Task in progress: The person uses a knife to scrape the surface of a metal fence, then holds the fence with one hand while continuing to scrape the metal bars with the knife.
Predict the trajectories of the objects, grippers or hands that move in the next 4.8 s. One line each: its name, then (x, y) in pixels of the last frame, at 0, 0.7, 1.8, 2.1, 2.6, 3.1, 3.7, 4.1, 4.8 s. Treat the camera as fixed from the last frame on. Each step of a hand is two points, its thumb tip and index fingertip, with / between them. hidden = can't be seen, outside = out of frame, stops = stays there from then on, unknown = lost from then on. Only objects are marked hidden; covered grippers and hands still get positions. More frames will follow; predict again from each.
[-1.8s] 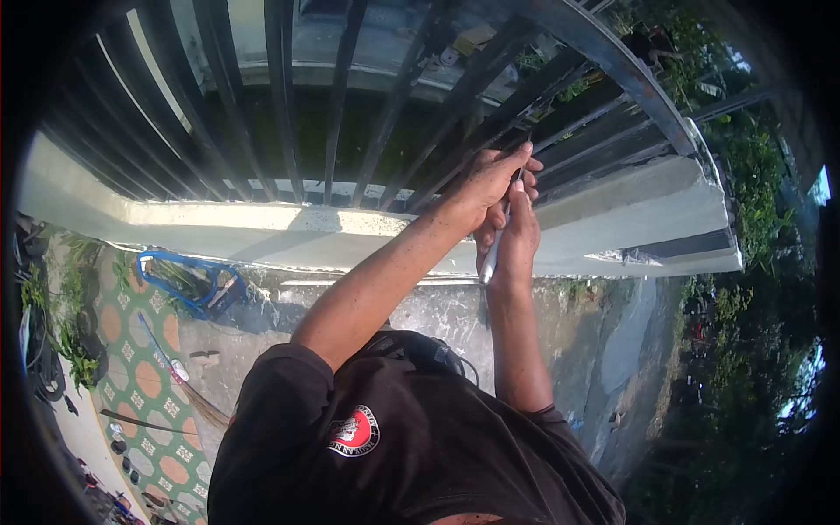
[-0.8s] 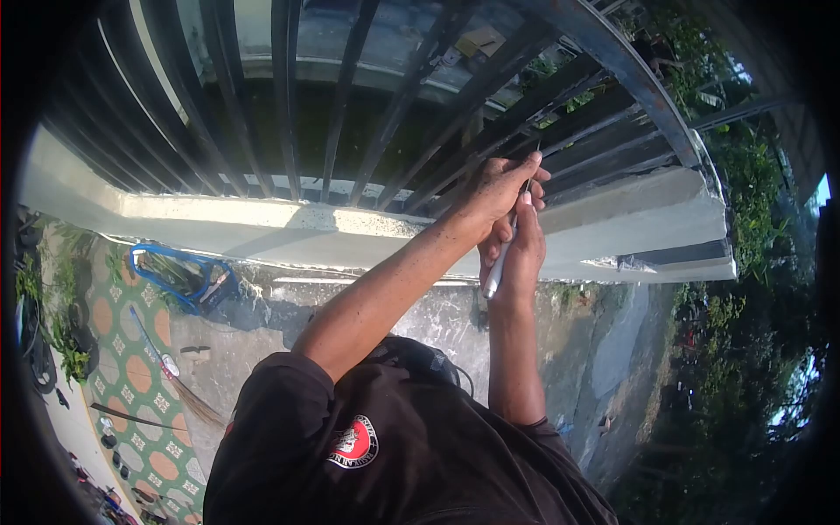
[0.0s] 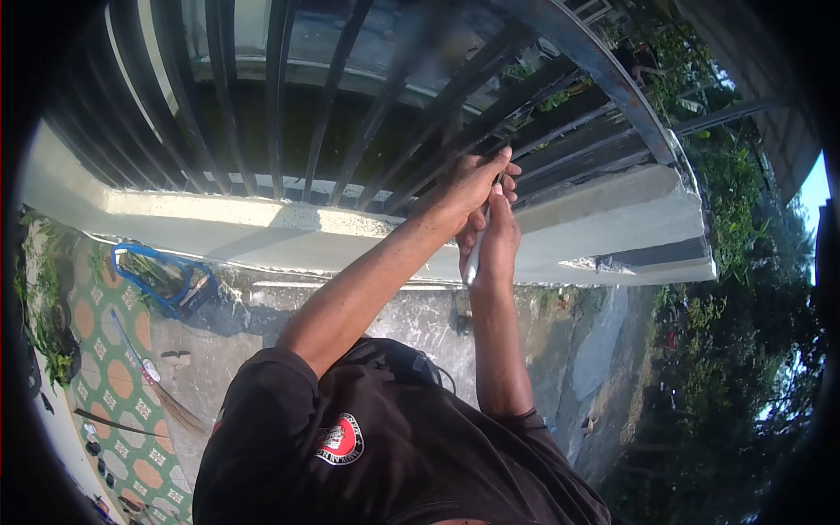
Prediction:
knife with a white handle: (488, 210) (457, 218) (482, 225) (469, 226) (475, 224) (504, 215) (479, 225) stops
left hand: (508, 149)/(513, 173) (470, 163)/(477, 186) (497, 174)/(504, 192) (481, 179)/(490, 196) (488, 172)/(497, 188) (512, 163)/(520, 179) (494, 175)/(502, 192) (493, 176)/(501, 194) (496, 175)/(506, 189)
right hand: (494, 189)/(478, 198) (465, 198)/(452, 208) (498, 197)/(480, 213) (478, 202)/(468, 204) (487, 199)/(472, 206) (513, 190)/(495, 206) (493, 202)/(478, 208) (491, 202)/(479, 202) (497, 203)/(482, 209)

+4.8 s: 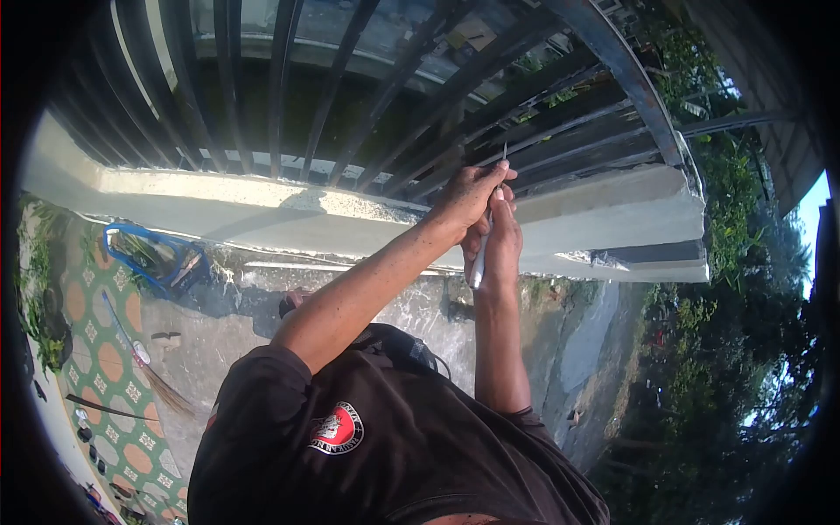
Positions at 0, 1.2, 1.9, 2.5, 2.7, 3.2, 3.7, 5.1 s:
knife with a white handle: (490, 214) (510, 216) (544, 212) (500, 215) (494, 214) (473, 216) (490, 217) (463, 215)
left hand: (505, 162)/(513, 177) (522, 161)/(530, 177) (539, 160)/(544, 171) (506, 157)/(515, 173) (509, 159)/(516, 178) (492, 163)/(498, 182) (502, 163)/(511, 182) (482, 162)/(491, 181)
right hand: (506, 191)/(490, 196) (524, 194)/(504, 196) (546, 194)/(527, 204) (506, 195)/(491, 197) (508, 193)/(489, 202) (486, 194)/(468, 198) (501, 193)/(484, 197) (473, 192)/(459, 203)

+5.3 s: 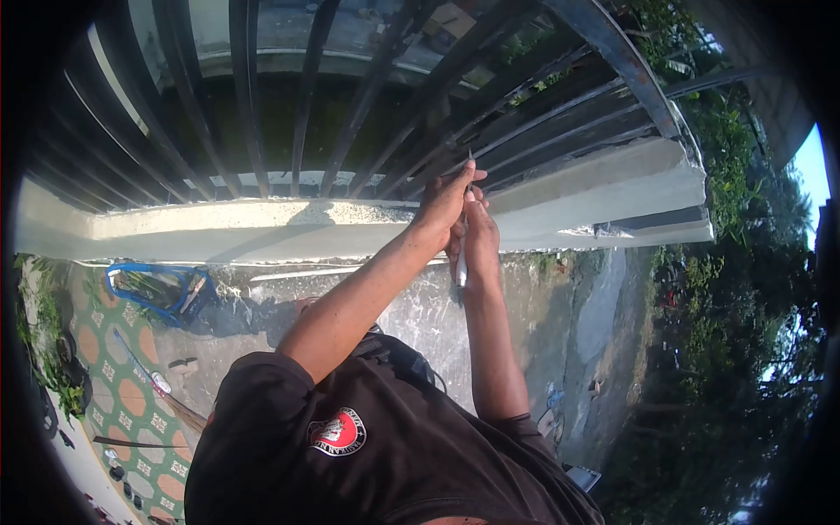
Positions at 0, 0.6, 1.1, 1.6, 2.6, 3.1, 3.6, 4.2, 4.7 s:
knife with a white handle: (465, 217) (461, 216) (473, 210) (472, 214) (466, 207) (476, 201) (476, 206) (443, 216) (463, 215)
left hand: (475, 159)/(487, 176) (472, 160)/(483, 176) (483, 157)/(492, 169) (480, 162)/(489, 175) (476, 152)/(487, 168) (491, 141)/(505, 156) (490, 146)/(503, 164) (450, 164)/(463, 179) (472, 158)/(485, 174)
right hand: (474, 194)/(461, 201) (471, 192)/(457, 197) (482, 190)/(467, 195) (479, 190)/(466, 194) (476, 181)/(460, 190) (488, 171)/(469, 182) (483, 178)/(471, 180) (450, 191)/(436, 198) (471, 186)/(456, 193)

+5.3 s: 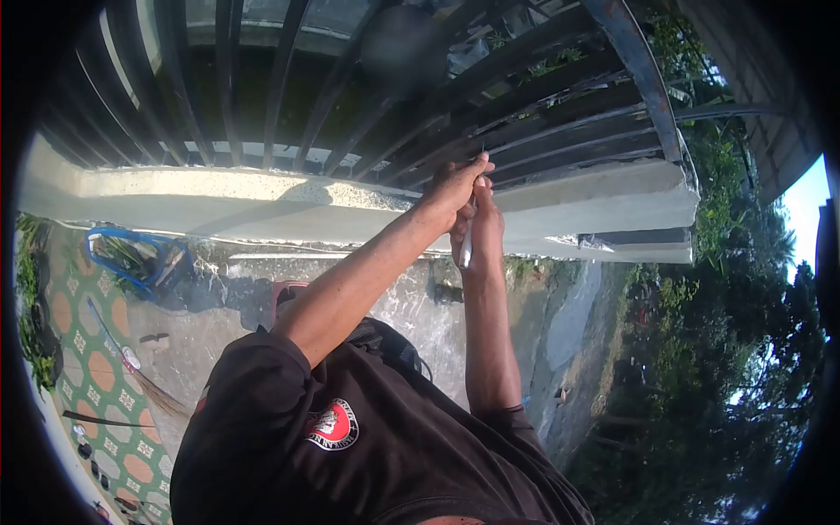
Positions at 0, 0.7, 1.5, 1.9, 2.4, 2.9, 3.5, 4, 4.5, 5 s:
knife with a white handle: (472, 207) (477, 205) (452, 211) (458, 207) (458, 209) (451, 207) (517, 206) (487, 213) (474, 213) (488, 211)
left hand: (487, 152)/(492, 171) (490, 156)/(495, 174) (464, 160)/(471, 178) (473, 158)/(480, 176) (475, 158)/(481, 178) (466, 155)/(475, 173) (531, 149)/(538, 172) (497, 161)/(503, 182) (484, 160)/(493, 179) (493, 158)/(502, 178)
right hand: (484, 180)/(466, 188) (489, 184)/(476, 182) (460, 191)/(449, 193) (465, 185)/(454, 190) (465, 185)/(453, 187) (461, 182)/(451, 179) (530, 184)/(511, 182) (494, 190)/(483, 190) (480, 192)/(468, 188) (494, 191)/(479, 189)

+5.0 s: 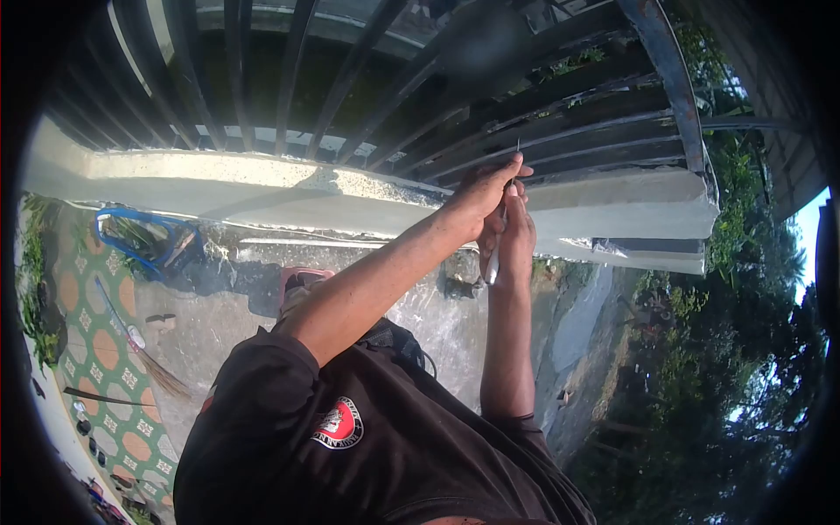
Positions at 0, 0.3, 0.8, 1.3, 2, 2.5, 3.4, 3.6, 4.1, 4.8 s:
knife with a white handle: (504, 210) (499, 210) (490, 214) (474, 212) (519, 213) (497, 218) (511, 216) (512, 216) (509, 216) (479, 218)
left hand: (512, 156)/(521, 177) (513, 153)/(525, 173) (499, 158)/(509, 178) (485, 156)/(495, 174) (520, 162)/(524, 175) (501, 158)/(506, 176) (531, 156)/(534, 179) (535, 157)/(537, 182) (532, 154)/(534, 177) (499, 164)/(503, 184)
right hand: (512, 189)/(497, 186) (510, 186)/(494, 199) (501, 190)/(486, 203) (483, 189)/(470, 195) (528, 195)/(511, 204) (506, 192)/(489, 202) (527, 191)/(502, 186) (528, 192)/(502, 200) (520, 188)/(502, 180) (493, 193)/(473, 195)

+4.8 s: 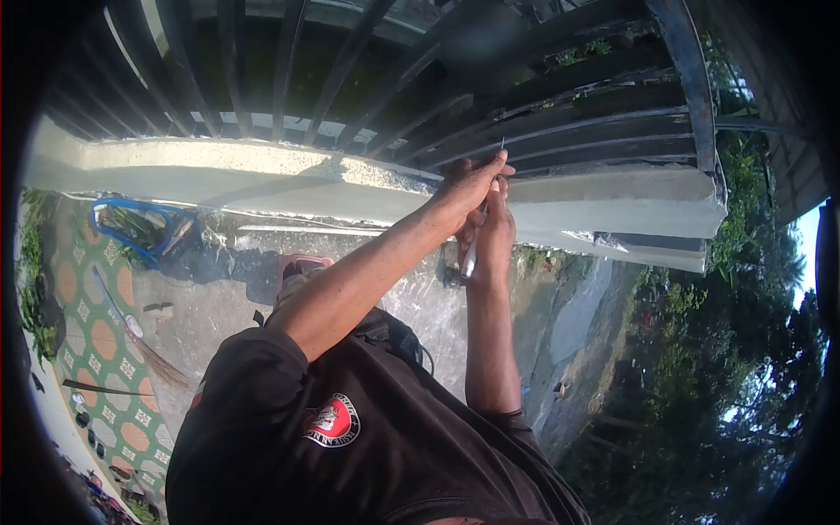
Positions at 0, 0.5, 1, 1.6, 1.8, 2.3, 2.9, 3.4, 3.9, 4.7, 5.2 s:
knife with a white handle: (483, 209) (485, 208) (487, 209) (487, 207) (488, 212) (491, 207) (485, 210) (472, 208) (479, 209) (481, 208) (518, 199)
left hand: (505, 153)/(508, 175) (502, 152)/(508, 174) (507, 151)/(512, 174) (507, 154)/(511, 178) (508, 152)/(512, 174) (508, 150)/(512, 175) (500, 153)/(503, 177) (490, 145)/(496, 169) (500, 143)/(505, 165) (499, 152)/(501, 176) (545, 134)/(544, 162)
right hand: (498, 183)/(477, 185) (497, 184)/(479, 183) (501, 183)/(482, 189) (499, 186)/(479, 184) (501, 189)/(485, 179) (506, 184)/(486, 177) (492, 187)/(475, 181) (484, 186)/(464, 187) (490, 181)/(476, 177) (497, 186)/(477, 191) (534, 175)/(515, 180)

